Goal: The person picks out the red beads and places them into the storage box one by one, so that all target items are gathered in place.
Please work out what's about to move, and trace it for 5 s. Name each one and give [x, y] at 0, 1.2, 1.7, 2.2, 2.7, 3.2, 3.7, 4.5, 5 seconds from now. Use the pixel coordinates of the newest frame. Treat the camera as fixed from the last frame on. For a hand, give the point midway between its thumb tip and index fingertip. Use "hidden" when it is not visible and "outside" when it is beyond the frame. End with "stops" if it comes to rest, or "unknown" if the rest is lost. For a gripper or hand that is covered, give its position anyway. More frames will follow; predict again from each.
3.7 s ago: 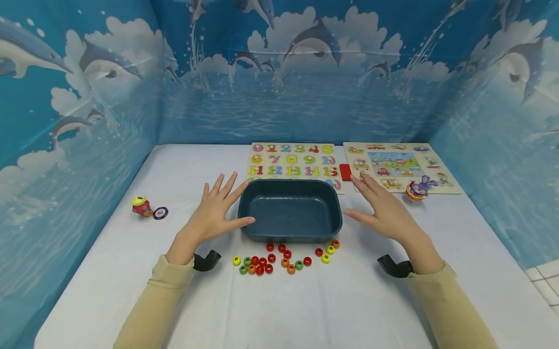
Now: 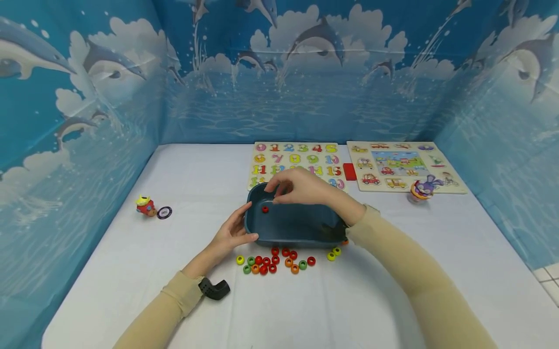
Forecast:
red bead: [311, 261] [312, 261] [316, 234] [281, 200] [272, 210] stops
right hand: [279, 199] [319, 263] [321, 239] [288, 201] [278, 209] [283, 199] [303, 256] [300, 263] [301, 264]

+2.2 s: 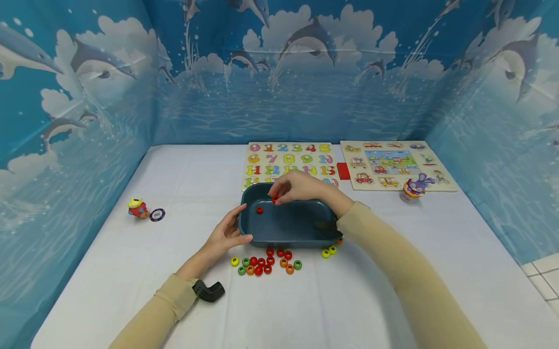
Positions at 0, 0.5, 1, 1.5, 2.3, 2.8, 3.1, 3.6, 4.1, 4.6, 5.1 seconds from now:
red bead: [275, 200] [266, 210] stops
red bead: [288, 255] [288, 255] [288, 255] [288, 255] [291, 261] [293, 261] [287, 233] [272, 198] [274, 209] stops
right hand: [282, 201] [273, 209] [277, 199] [297, 255] [295, 263] [295, 264] [290, 237] [276, 198] [276, 209] [279, 200] [290, 255]

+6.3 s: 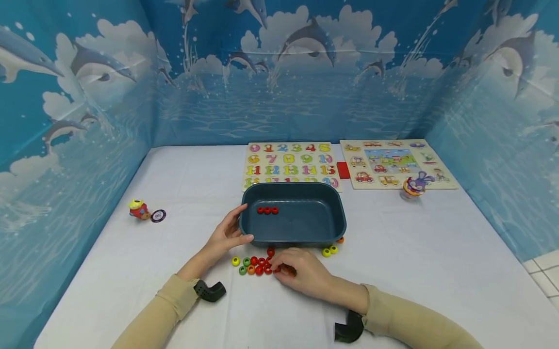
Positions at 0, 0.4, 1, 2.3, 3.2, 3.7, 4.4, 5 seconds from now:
red bead: [277, 269] [281, 218] [279, 205] [283, 210] stops
red bead: [270, 261] [270, 261] [270, 261] [270, 261] [271, 261] [272, 258] [286, 189] [290, 203]
right hand: [282, 272] [287, 223] [284, 203] [286, 228] [276, 263] [278, 259] [292, 192] [295, 205]

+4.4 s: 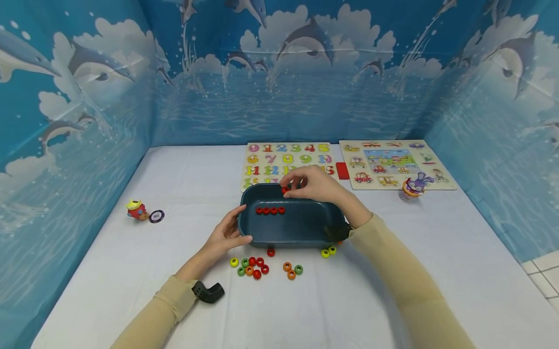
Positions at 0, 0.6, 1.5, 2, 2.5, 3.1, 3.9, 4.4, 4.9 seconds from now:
red bead: [285, 190] [289, 203] [291, 211] stops
red bead: [271, 252] [271, 252] [271, 252] hidden hidden [272, 268] [265, 202] [259, 217] [256, 225]
right hand: [291, 192] [294, 206] [293, 191] [278, 258] [277, 263] [276, 270] [269, 205] [265, 218] [263, 225]

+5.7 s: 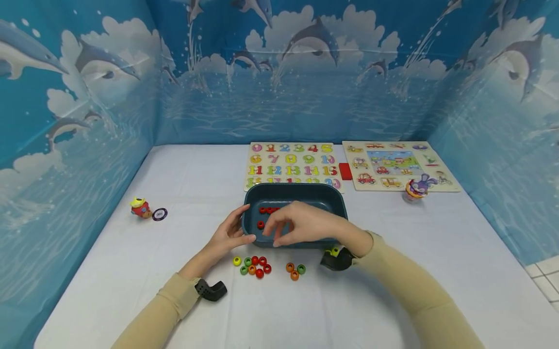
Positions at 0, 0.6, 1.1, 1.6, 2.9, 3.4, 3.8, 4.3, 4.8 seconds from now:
red bead: [267, 269] [268, 270] [270, 273] [273, 214] [269, 225] stops
right hand: [279, 242] [273, 273] [273, 276] [278, 216] [272, 220] [275, 234] [272, 272] [267, 264] [265, 267]

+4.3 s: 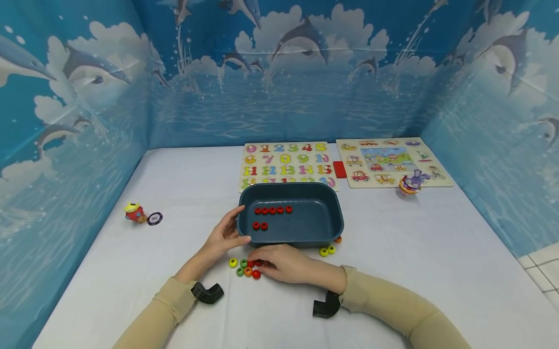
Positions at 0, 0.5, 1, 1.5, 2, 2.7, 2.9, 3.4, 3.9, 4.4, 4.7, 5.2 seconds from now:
red bead: [251, 264] [252, 266] [266, 247] [275, 210] [273, 221] stops
red bead: [260, 260] [260, 260] [260, 260] [260, 260] [260, 260] [260, 260] [260, 260] [260, 260] [261, 261] [262, 262] [263, 266] [280, 215]
right hand: [262, 265] [260, 268] [273, 252] [283, 213] [280, 223] [279, 222] [277, 217] [275, 247] [267, 269] [266, 265] [268, 269] [284, 220]

